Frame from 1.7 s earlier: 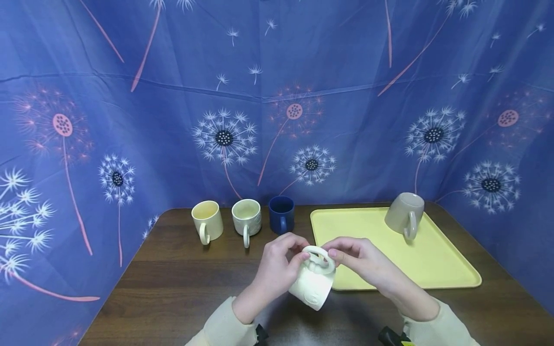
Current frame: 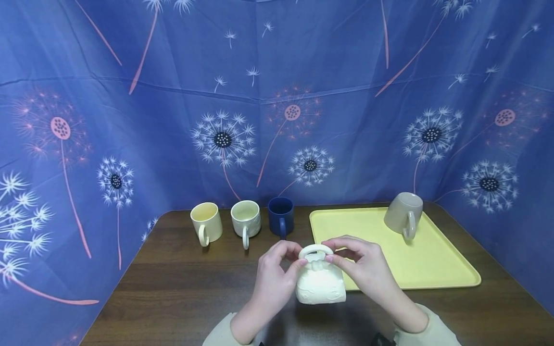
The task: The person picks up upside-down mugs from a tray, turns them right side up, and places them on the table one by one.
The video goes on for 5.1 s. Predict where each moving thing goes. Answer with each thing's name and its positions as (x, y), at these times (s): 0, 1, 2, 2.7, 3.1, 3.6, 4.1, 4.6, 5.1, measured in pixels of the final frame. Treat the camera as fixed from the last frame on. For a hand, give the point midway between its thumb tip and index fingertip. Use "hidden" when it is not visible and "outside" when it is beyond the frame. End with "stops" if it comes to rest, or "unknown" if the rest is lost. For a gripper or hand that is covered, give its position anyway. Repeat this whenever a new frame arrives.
white embossed mug: (320, 278) (329, 284) (331, 293) (331, 301) (328, 302) (325, 289) (311, 270) (298, 265) (289, 264)
left hand: (311, 259) (313, 270) (318, 280) (318, 289) (317, 293) (312, 287) (298, 278) (290, 276) (285, 276)
right hand: (330, 254) (329, 257) (325, 273) (322, 280) (320, 282) (326, 264) (352, 239) (378, 228) (407, 215)

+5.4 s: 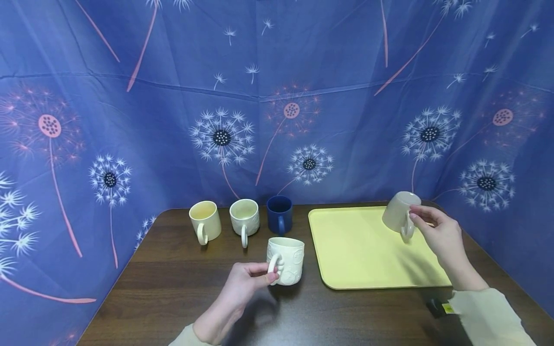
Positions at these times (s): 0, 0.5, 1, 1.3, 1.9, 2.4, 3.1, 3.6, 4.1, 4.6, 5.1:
gray mug: (402, 212) (402, 212) (402, 212) (402, 212) (402, 212) (404, 213) (404, 214) (404, 215) (404, 216) (400, 221) (396, 225)
left hand: (283, 275) (283, 272) (287, 275) (289, 277) (298, 289) (305, 309) (306, 314) (303, 312) (301, 310) (297, 306) (291, 299)
right hand: (420, 212) (426, 214) (423, 218) (422, 223) (415, 230) (414, 232) (414, 230) (413, 225) (414, 223) (412, 223) (406, 226)

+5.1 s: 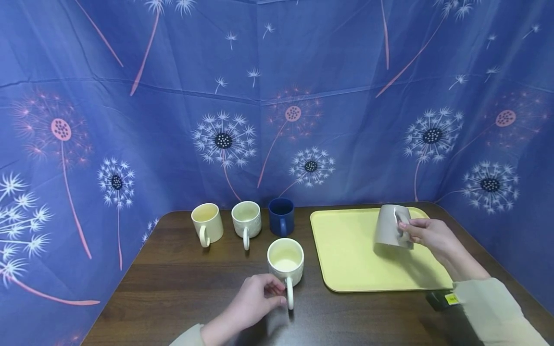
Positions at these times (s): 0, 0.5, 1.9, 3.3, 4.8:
gray mug: (394, 227) (391, 230) (362, 247) (331, 281) (319, 290)
left hand: (291, 300) (284, 287) (284, 249) (324, 263) (317, 268)
right hand: (406, 228) (403, 231) (383, 244) (349, 272) (334, 269)

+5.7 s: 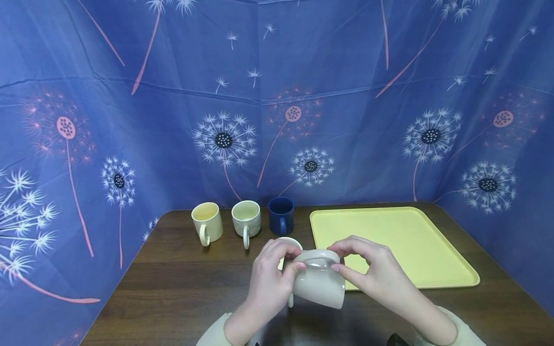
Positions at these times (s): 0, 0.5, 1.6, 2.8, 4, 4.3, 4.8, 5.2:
gray mug: (319, 280) (322, 281) (330, 286) (331, 309) (318, 282) (308, 270) (288, 255) (271, 248)
left hand: (311, 262) (313, 264) (315, 274) (321, 299) (306, 291) (295, 281) (276, 271) (262, 264)
right hand: (335, 263) (338, 263) (333, 266) (326, 288) (329, 263) (344, 248) (366, 239) (369, 240)

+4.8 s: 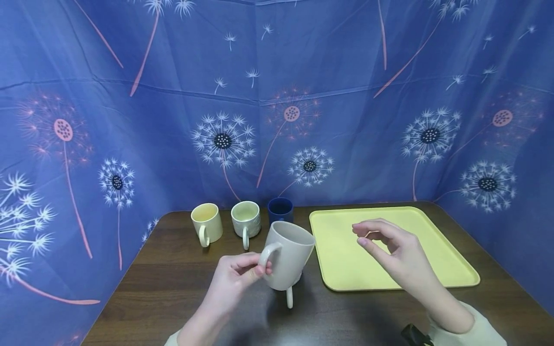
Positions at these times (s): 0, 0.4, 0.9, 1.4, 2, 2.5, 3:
gray mug: (287, 255) (269, 248) (251, 248) (238, 250) (241, 254) (241, 258) (243, 261)
left hand: (274, 270) (260, 264) (244, 262) (235, 261) (241, 269) (243, 270) (245, 283)
right hand: (363, 239) (367, 240) (371, 242) (374, 243) stops

